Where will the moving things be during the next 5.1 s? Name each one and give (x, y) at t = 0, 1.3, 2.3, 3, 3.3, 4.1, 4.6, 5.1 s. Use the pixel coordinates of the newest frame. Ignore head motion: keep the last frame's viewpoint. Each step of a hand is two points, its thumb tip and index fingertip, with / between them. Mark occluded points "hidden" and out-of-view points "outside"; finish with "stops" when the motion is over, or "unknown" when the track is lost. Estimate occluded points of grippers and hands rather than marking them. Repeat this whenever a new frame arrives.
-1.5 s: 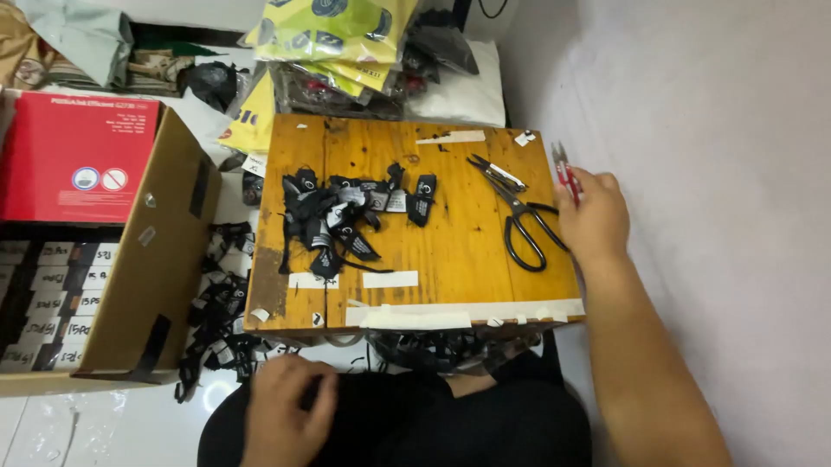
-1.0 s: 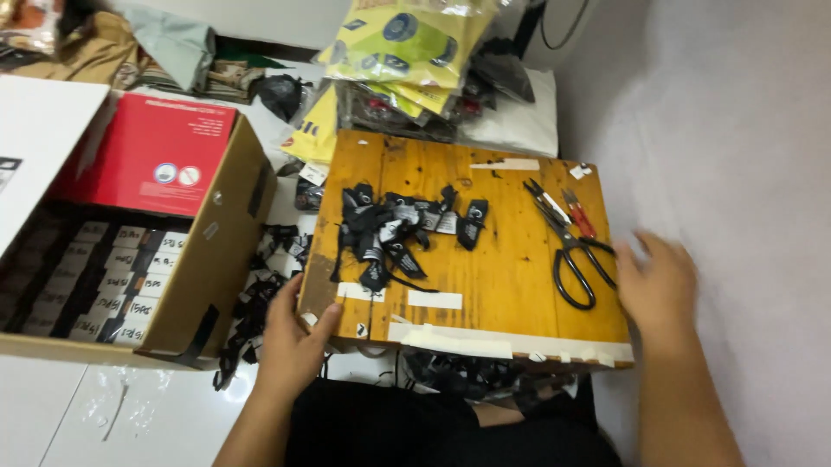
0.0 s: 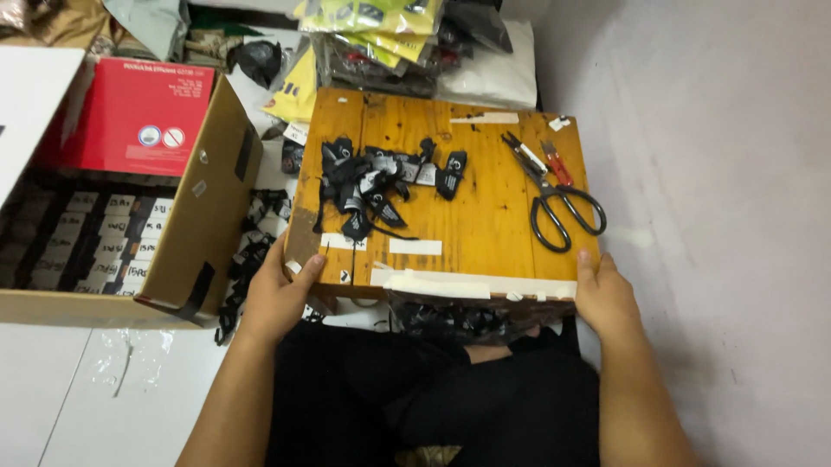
small yellow wooden table: (441, 195) (389, 242) stops
black thread snips with white tag: (526, 153) (514, 294) (433, 364) (419, 366) (412, 363) (409, 364) (399, 367) (412, 357)
black fabric label with white print: (452, 174) (427, 224) (398, 373) (387, 356) (384, 351) (382, 351) (374, 353) (388, 353)
left hand: (327, 255)/(293, 233) (429, 241)/(417, 234) (390, 374)/(392, 360) (380, 358)/(372, 336) (380, 354)/(375, 347) (377, 353)/(379, 348) (369, 347)/(370, 345) (383, 360)/(382, 356)
right hand: (585, 248)/(607, 260) (507, 300)/(512, 290) (424, 380)/(416, 370) (391, 376)/(405, 363) (391, 367)/(396, 359) (391, 369)/(393, 366) (384, 378)/(385, 373) (393, 368)/(399, 360)

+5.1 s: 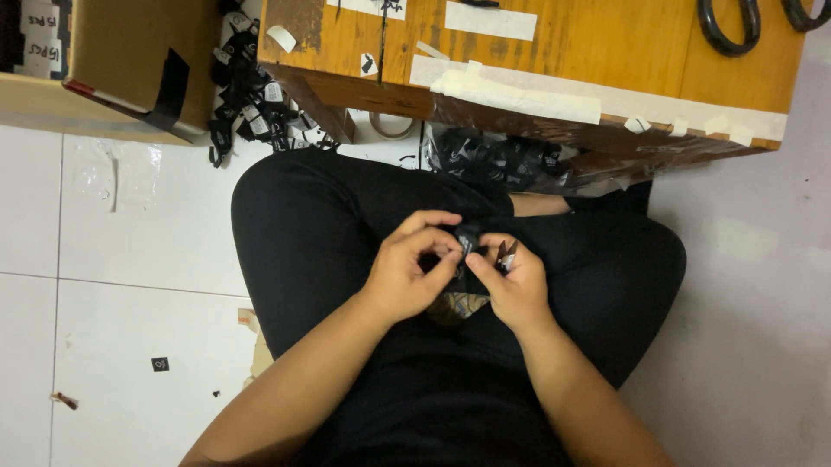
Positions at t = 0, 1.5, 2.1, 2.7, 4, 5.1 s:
black thread snips with white tag: (505, 258) (517, 253) (515, 263) (509, 267) (518, 307) (523, 299)
black fabric label with white print: (466, 246) (463, 269) (467, 254) (457, 265) (460, 284) (464, 302)
left hand: (458, 256)/(459, 250) (462, 254)/(461, 246) (462, 258)/(460, 231) (460, 259)/(451, 228) (471, 293)/(459, 298) (466, 287)/(473, 257)
right hand: (466, 257)/(474, 245) (489, 249)/(488, 232) (478, 262)/(483, 246) (470, 262)/(479, 256) (474, 292)/(484, 288) (482, 289)/(484, 281)

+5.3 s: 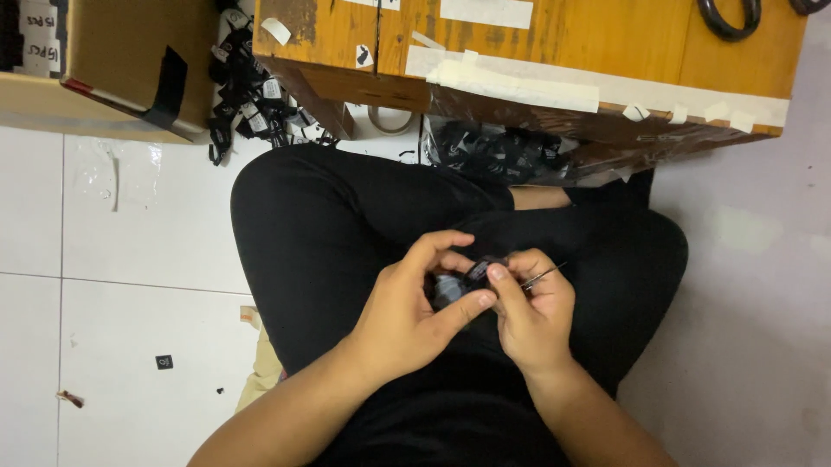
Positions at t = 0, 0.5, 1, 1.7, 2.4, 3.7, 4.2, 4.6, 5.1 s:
black thread snips with white tag: (530, 282) (521, 286) (538, 300) (494, 329) (493, 321) (498, 316) (499, 315) (504, 311) (500, 332)
black fabric label with white print: (460, 283) (456, 275) (444, 286) (439, 298) (446, 303) stops
left hand: (488, 299)/(474, 240) (442, 278)/(468, 272) (465, 291)/(452, 260) (465, 302)/(449, 264) (473, 310)/(460, 262) (480, 313)/(466, 265) (479, 312)/(468, 263) (474, 306)/(463, 263) (474, 304)/(458, 265)
right hand: (494, 268)/(496, 270) (478, 276)/(484, 281) (496, 289)/(489, 286) (511, 319)/(475, 323) (489, 337)/(471, 308) (493, 330)/(470, 309) (493, 324)/(467, 300) (507, 319)/(479, 286) (506, 316)/(485, 346)

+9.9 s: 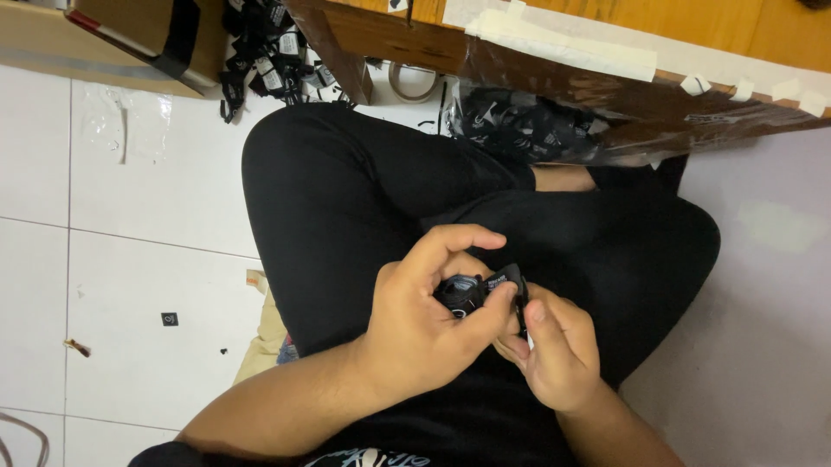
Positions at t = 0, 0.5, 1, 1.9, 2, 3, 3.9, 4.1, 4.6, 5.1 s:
black thread snips with white tag: (525, 319) (521, 316) (522, 316) (524, 318) (535, 302) (577, 286) (601, 313) (601, 317) (601, 298) (588, 293)
black fabric label with white print: (479, 289) (479, 291) (482, 295) (482, 295) (479, 295) (492, 276) (521, 289) (518, 287) (506, 292) (495, 290)
left hand: (504, 291)/(495, 238) (506, 296)/(497, 241) (509, 301)/(499, 246) (510, 301)/(500, 246) (509, 297)/(501, 247) (499, 309)/(484, 321) (505, 336)/(479, 344) (501, 336)/(477, 341) (497, 314)/(525, 257) (525, 309)/(519, 289)
right hand: (532, 304)/(501, 325) (530, 305)/(508, 330) (529, 304)/(510, 332) (534, 303)/(511, 330) (547, 297)/(501, 286) (536, 293)/(527, 266) (525, 302)/(556, 276) (524, 304)/(558, 290) (550, 301)/(556, 292) (535, 301)/(544, 292)

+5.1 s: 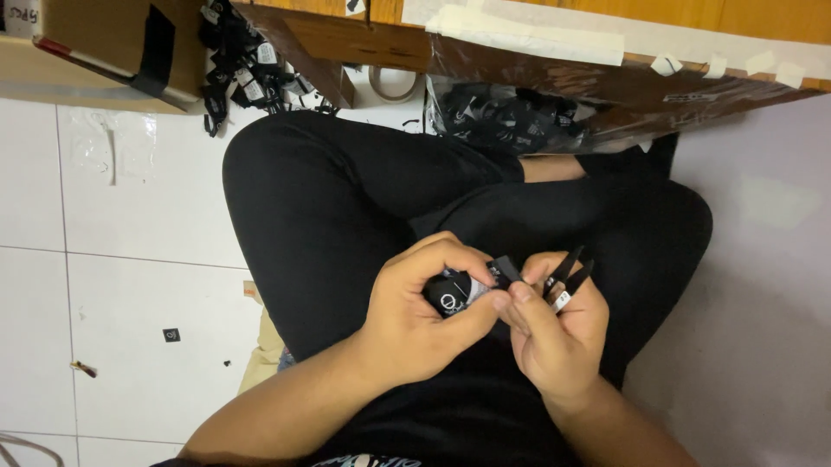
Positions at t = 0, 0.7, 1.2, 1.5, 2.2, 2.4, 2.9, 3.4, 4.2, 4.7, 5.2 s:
black thread snips with white tag: (564, 284) (562, 286) (540, 282) (513, 301) (503, 299) (501, 298) (498, 296) stops
black fabric label with white print: (470, 287) (469, 284) (458, 274) (457, 273) (451, 272) stops
left hand: (498, 305)/(489, 285) (490, 296)/(486, 256) (486, 281)/(479, 242) (482, 284)/(467, 238) (479, 278)/(458, 230) stops
right hand: (512, 295)/(520, 286) (515, 299)/(520, 289) (535, 292)/(509, 283) (526, 287)/(485, 301) (516, 287)/(483, 310) stops

